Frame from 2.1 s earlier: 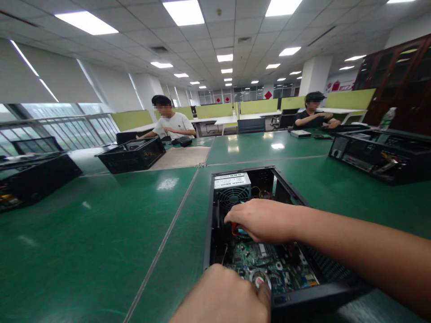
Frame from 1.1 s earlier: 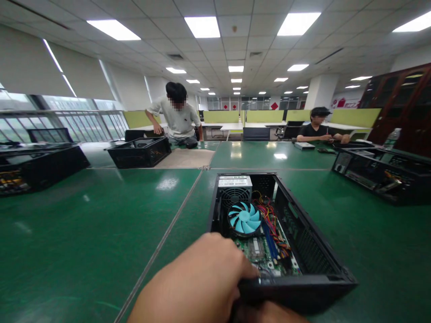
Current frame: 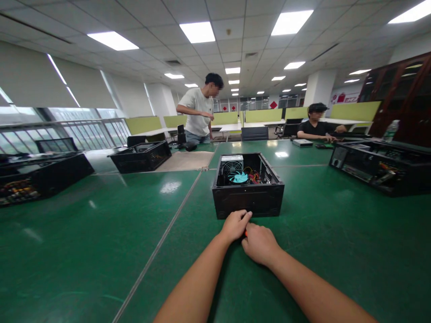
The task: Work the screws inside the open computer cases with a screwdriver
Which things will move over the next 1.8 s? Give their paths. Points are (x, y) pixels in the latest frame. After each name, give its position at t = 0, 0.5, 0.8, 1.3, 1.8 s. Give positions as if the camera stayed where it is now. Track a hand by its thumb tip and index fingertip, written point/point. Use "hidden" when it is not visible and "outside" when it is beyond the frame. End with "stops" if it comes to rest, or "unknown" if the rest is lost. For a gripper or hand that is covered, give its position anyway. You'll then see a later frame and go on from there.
black open computer case with turquoise fan: (247, 186) (247, 186) (251, 184) (248, 201) hidden
orange-handled screwdriver: (246, 234) (247, 233) (246, 237) (295, 214) (264, 208)
left hand: (253, 216)/(249, 218) (254, 215)/(248, 219) (254, 192)/(251, 182) (244, 230)/(246, 218) unknown
right hand: (246, 239)/(246, 231) (243, 238)/(246, 231) (246, 246)/(243, 231) (297, 208)/(289, 200) (271, 206)/(262, 201)

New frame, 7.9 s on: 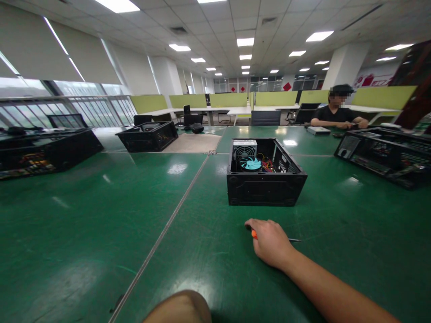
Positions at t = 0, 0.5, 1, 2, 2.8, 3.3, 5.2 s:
black open computer case with turquoise fan: (263, 172) (263, 172) (263, 172) hidden (271, 227) (273, 232) (254, 173)
orange-handled screwdriver: (257, 235) (257, 236) (256, 222) (295, 203) (273, 206) (241, 208) (282, 241)
right hand: (258, 239)/(245, 227) (257, 239)/(245, 227) (255, 225)/(253, 219) (301, 204)/(288, 194) (270, 207)/(268, 201) (250, 206)/(235, 201) (243, 234)/(240, 227)

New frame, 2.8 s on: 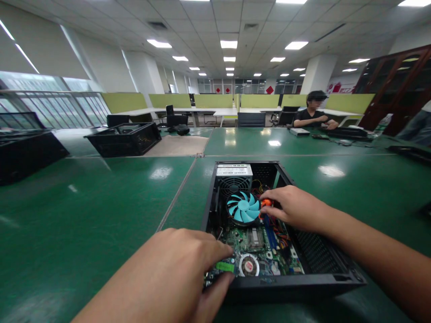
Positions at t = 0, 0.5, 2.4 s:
black open computer case with turquoise fan: (266, 229) (269, 234) (247, 176)
orange-handled screwdriver: (266, 207) (236, 212) (275, 240)
left hand: (231, 272)/(237, 275) (226, 274)/(236, 274) (258, 235)/(271, 227)
right hand: (263, 209)/(260, 203) (245, 210)/(230, 206) (237, 237)/(234, 231)

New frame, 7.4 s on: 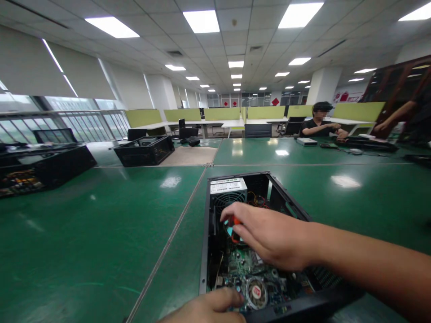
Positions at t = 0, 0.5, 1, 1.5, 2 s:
black open computer case with turquoise fan: hidden hidden (256, 194) (255, 184) (255, 184)
orange-handled screwdriver: (235, 230) (235, 232) (235, 233) (277, 244) (266, 236)

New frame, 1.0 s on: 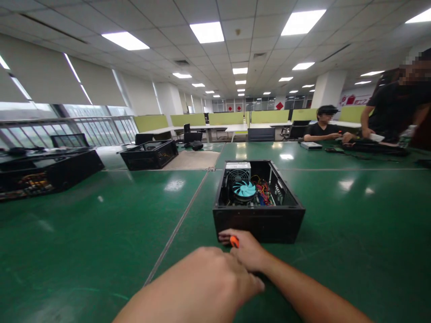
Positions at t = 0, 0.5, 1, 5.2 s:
black open computer case with turquoise fan: (257, 202) (256, 191) (256, 191) hidden
orange-handled screwdriver: (235, 242) (279, 256) (268, 247) hidden
left hand: (252, 297)/(254, 286) (247, 244)/(239, 251) (248, 246)/(241, 250) unknown
right hand: (224, 240)/(223, 235) (263, 246)/(258, 239) (262, 251)/(255, 246) unknown

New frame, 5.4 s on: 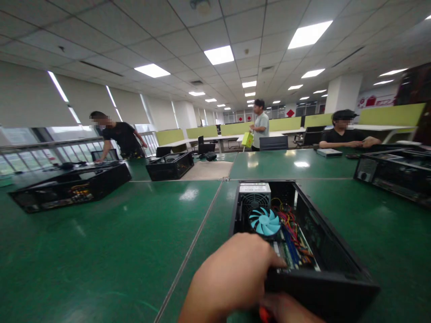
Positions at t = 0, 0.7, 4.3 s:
black open computer case with turquoise fan: (290, 247) (276, 190) hidden
orange-handled screwdriver: (265, 314) (274, 242) (257, 254)
left hand: (266, 279)/(282, 279) (271, 237)/(268, 234) unknown
right hand: (254, 318)/(247, 297) (274, 245)/(269, 239) (272, 253)/(257, 233)

